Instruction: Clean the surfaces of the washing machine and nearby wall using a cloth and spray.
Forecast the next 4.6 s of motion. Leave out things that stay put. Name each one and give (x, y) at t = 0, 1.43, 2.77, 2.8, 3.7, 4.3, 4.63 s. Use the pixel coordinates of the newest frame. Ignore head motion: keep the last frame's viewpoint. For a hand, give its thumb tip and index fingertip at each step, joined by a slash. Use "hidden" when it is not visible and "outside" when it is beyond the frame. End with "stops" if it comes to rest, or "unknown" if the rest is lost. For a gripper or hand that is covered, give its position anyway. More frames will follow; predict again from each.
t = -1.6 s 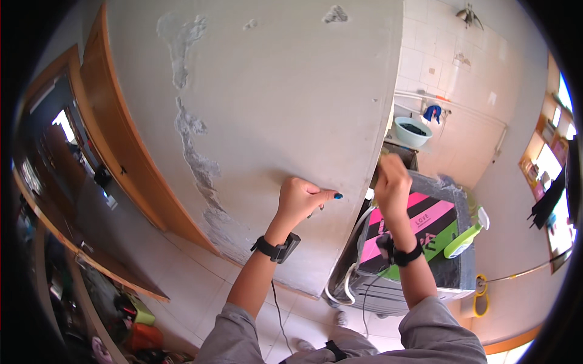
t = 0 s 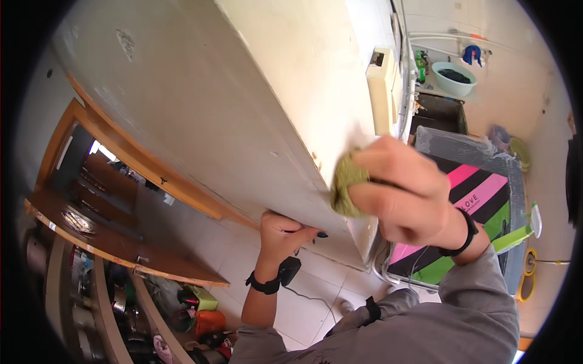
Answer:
olive green cloth: (347, 182) (345, 98) outside outside (307, 33) (320, 10) (521, 201)
right hand: (367, 180)/(345, 176) (376, 71)/(341, 54) outside outside (361, 50)/(322, 22) (373, 48)/(350, 22) (541, 208)/(550, 195)

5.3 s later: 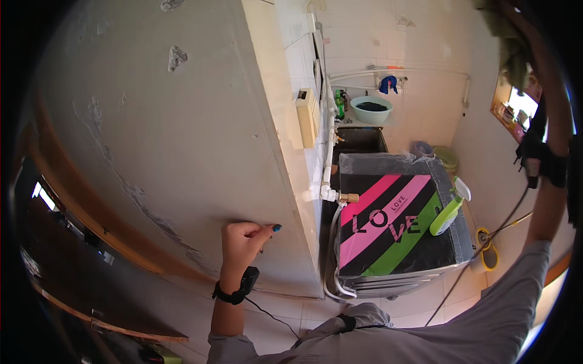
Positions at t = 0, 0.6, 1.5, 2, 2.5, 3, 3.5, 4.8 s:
olive green cloth: (391, 133) (304, 70) (296, 70) (291, 69) (267, 35) (279, 82) (273, 54) (276, 78)
left hand: (275, 228)/(267, 239) (330, 192)/(276, 136) (329, 178)/(288, 137) (322, 189)/(273, 144) (304, 219)/(254, 158) (328, 219)/(250, 157) (331, 206)/(258, 153) (314, 195)/(260, 149)

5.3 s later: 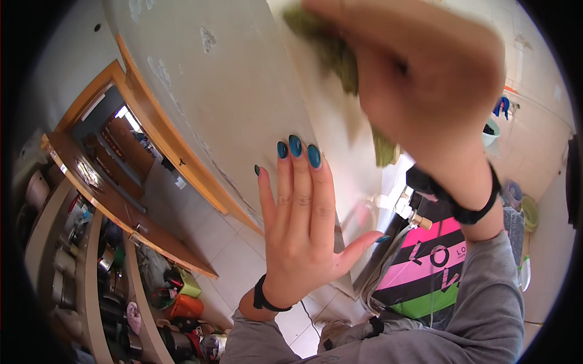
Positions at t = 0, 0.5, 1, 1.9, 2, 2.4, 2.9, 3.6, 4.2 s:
olive green cloth: (339, 59) (344, 88) (340, 111) (346, 22) (325, 74) (324, 123) (335, 160) (345, 189) (344, 183)
right hand: (365, 47)/(324, 29) (371, 74)/(334, 59) (373, 80)/(340, 70) outside (346, 54)/(325, 37) (350, 99)/(323, 91) (346, 171)/(338, 156) (356, 208)/(351, 197) (352, 196)/(346, 184)

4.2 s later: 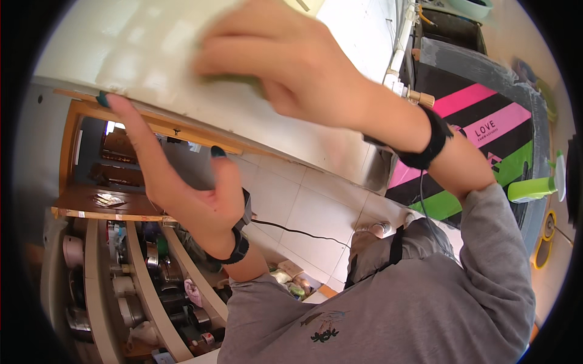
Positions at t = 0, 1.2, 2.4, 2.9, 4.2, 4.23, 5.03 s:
olive green cloth: (235, 80) (388, 215) (327, 358) (339, 354) (345, 363) (347, 360) (355, 335)
left hand: (212, 156)/(120, 91) (339, 268)/(339, 249) outside/(311, 353) (324, 362)/(313, 348) outside/(338, 347) (339, 363)/(340, 345) (354, 340)/(354, 324)
right hand: (262, 89)/(232, 80) (391, 199)/(386, 191) (343, 361)/(344, 351) (366, 341)/(357, 339) (360, 336)/(355, 322) (360, 339)/(352, 325) (363, 338)/(361, 325)

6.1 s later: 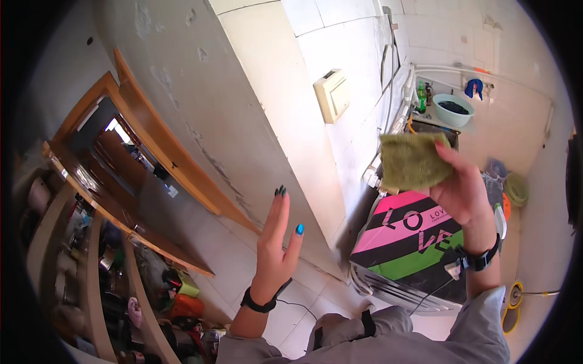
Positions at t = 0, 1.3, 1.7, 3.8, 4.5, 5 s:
olive green cloth: (414, 162) (285, 82) (325, 187) (327, 147) (339, 241) (325, 241)
left hand: (299, 227)/(286, 195) (301, 204)/(268, 164) (304, 200)/(264, 158) (270, 190)/(249, 152) (260, 182)/(240, 149) (268, 187)/(235, 150)
right hand: (441, 145)/(418, 141) (307, 116)/(267, 93) (337, 214)/(313, 204) (330, 177)/(333, 137) (335, 247)/(340, 223) (327, 262)/(321, 245)

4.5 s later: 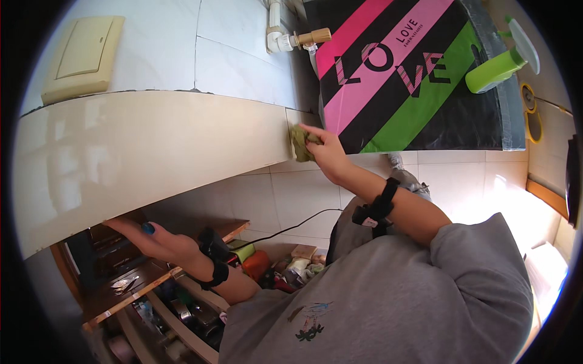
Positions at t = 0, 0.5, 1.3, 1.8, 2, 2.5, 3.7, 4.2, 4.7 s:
olive green cloth: (302, 144) (287, 157) (275, 160) (206, 128) (277, 115) (265, 122) (250, 141) (313, 128) (223, 139)
left hand: (141, 229)/(102, 220) (141, 247)/(94, 251) (175, 230)/(131, 253) (165, 246)/(131, 261) (167, 247)/(132, 260) (167, 243)/(130, 253) (169, 212)/(129, 213) (181, 193)/(135, 196) (207, 199)/(167, 186)
right hand: (303, 153)/(286, 124) (309, 174)/(284, 169) (278, 171)/(279, 161) (226, 154)/(215, 130) (281, 132)/(273, 112) (277, 146)/(269, 118) (262, 168)/(250, 137) (313, 143)/(308, 123) (214, 132)/(204, 109)

